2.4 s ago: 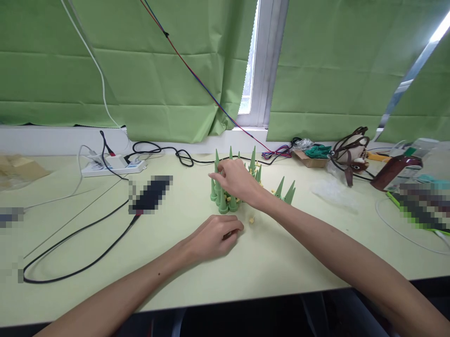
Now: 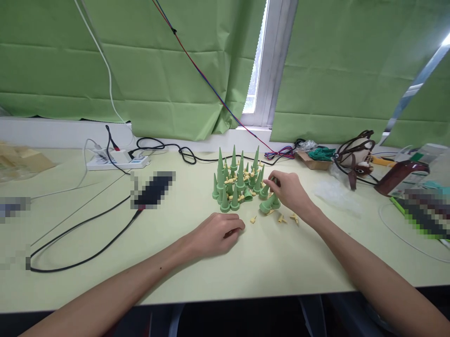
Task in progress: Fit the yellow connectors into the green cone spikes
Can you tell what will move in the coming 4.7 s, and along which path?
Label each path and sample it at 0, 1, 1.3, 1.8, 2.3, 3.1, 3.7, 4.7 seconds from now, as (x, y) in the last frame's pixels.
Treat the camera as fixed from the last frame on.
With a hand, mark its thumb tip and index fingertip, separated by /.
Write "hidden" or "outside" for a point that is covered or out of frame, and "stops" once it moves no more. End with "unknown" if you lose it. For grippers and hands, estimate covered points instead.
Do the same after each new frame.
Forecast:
green cone spike: (266, 205) (262, 208) (262, 208) (237, 211) (236, 213) stops
green cone spike: (276, 201) (274, 192) (274, 192) (274, 192) (274, 192) (274, 192) (274, 192) (271, 197)
left hand: (235, 229)/(243, 237) (234, 230)/(241, 239) (236, 221)/(245, 225) (241, 221)/(229, 224) (240, 218)/(227, 226) (242, 218)/(228, 228) stops
right hand: (265, 179)/(269, 187) (264, 170)/(267, 179) (260, 169)/(260, 176) (240, 207)/(242, 215) (246, 205)/(254, 214) (252, 215)/(256, 219) (243, 211)/(253, 215) (278, 205)/(277, 208)

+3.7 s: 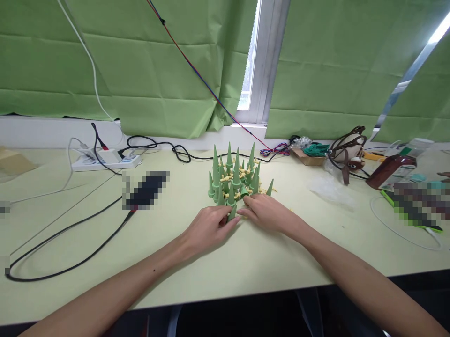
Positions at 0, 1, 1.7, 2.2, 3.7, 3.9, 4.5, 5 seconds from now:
right hand: (238, 209)/(249, 212) (273, 202)/(273, 205) (262, 202)/(270, 212) (243, 215)/(251, 218) (272, 191)/(263, 190) (271, 192)/(259, 190) (271, 195)/(264, 195) (276, 199)/(266, 197)

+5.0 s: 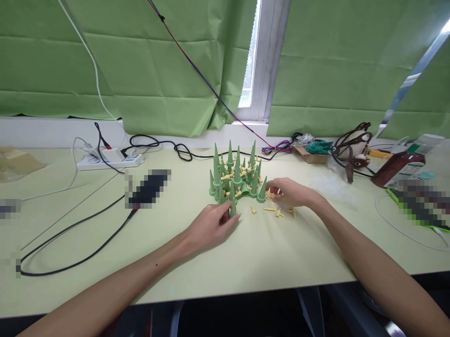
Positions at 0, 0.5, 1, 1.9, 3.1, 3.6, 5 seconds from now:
small yellow connector: (271, 195) (272, 197) (274, 195) (244, 203) (237, 207) stops
left hand: (239, 216)/(229, 223) (239, 215)/(227, 223) (239, 215)/(228, 223) (235, 206)/(224, 218) (229, 199)/(222, 208) (229, 200)/(224, 207) (233, 206)/(228, 210)
right hand: (277, 197)/(268, 195) (279, 196)/(271, 191) (282, 195)/(277, 195) (246, 206)/(242, 207) (239, 210)/(237, 212) (236, 212)/(235, 215) (239, 209)/(242, 218)

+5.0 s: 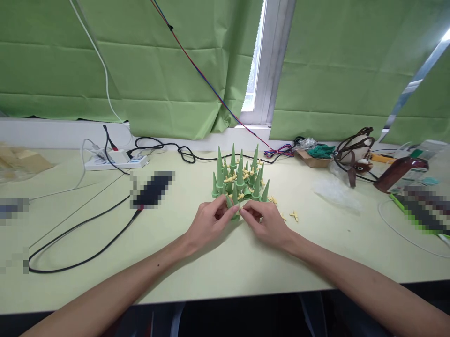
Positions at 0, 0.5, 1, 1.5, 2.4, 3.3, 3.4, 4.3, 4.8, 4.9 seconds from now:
left hand: (237, 208)/(232, 212) (236, 215)/(239, 208) (235, 200)/(234, 203) (242, 205)/(239, 200) (243, 219)/(244, 202) (235, 209)/(234, 218) (237, 206)/(234, 218) (241, 217)/(237, 214) (238, 217)/(243, 212) (237, 216)/(243, 212)
right hand: (242, 211)/(245, 220) (245, 203)/(251, 215) (246, 203)/(249, 214) (245, 204)/(246, 214) (245, 200)/(252, 215) (249, 203)/(252, 215) (249, 203)/(251, 214) (245, 204)/(249, 215) (245, 202)/(247, 211) (245, 202)/(247, 212)

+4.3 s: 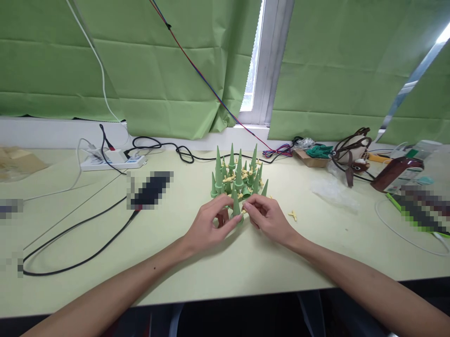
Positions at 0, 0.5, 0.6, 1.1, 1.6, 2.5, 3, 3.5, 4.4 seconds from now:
small yellow connector: (243, 211) (243, 209) (243, 208) (244, 207) (247, 202) (246, 204) (250, 202) (245, 207) (243, 210)
left hand: (240, 218)/(235, 214) (236, 217)/(242, 212) (235, 216)/(242, 212) (234, 216)/(243, 210) (235, 204)/(230, 220) (237, 217)/(240, 208) (236, 206)/(234, 209) (240, 208)/(229, 227) (241, 217)/(238, 212)
right hand: (244, 204)/(248, 215) (244, 202)/(245, 211) (244, 202)/(246, 212) (244, 201)/(249, 214) (250, 197)/(253, 208) (246, 201)/(249, 213) (250, 198)/(253, 209) (248, 204)/(249, 213) (244, 203)/(246, 213)

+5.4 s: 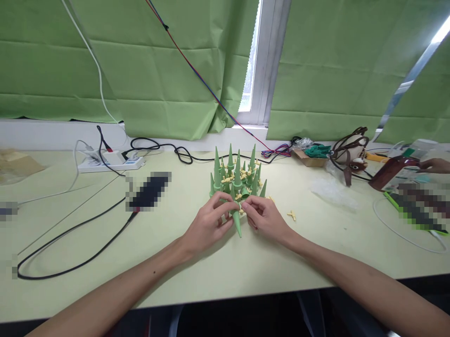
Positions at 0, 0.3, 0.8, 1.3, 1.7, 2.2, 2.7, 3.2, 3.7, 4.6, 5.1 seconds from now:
green cone spike: (236, 219) (239, 212) (240, 218) (238, 212) (238, 219) (238, 213) (238, 215) (236, 208) (234, 206) (241, 203) (241, 216)
small yellow connector: (242, 211) (245, 206) (244, 206) (245, 208) (243, 211) (244, 208) (244, 209) (243, 210) (242, 211) (247, 200) (244, 205)
left hand: (232, 216)/(240, 211) (234, 212)/(229, 215) (239, 209)/(233, 222) (239, 221)/(239, 213) (233, 219)/(240, 213) (232, 214)/(230, 206) (235, 206)/(224, 232) (242, 213)/(232, 224) (240, 215)/(228, 221) (231, 201)/(226, 223) (243, 212)/(238, 219)
right hand: (241, 203)/(246, 216) (246, 199)/(250, 212) (246, 202)/(247, 212) (245, 203)/(249, 215) (244, 204)/(247, 216) (246, 202)/(248, 214) (245, 203)/(247, 214) (245, 203)/(247, 214) (243, 203)/(247, 214) (249, 196)/(250, 207) (246, 201)/(247, 210)

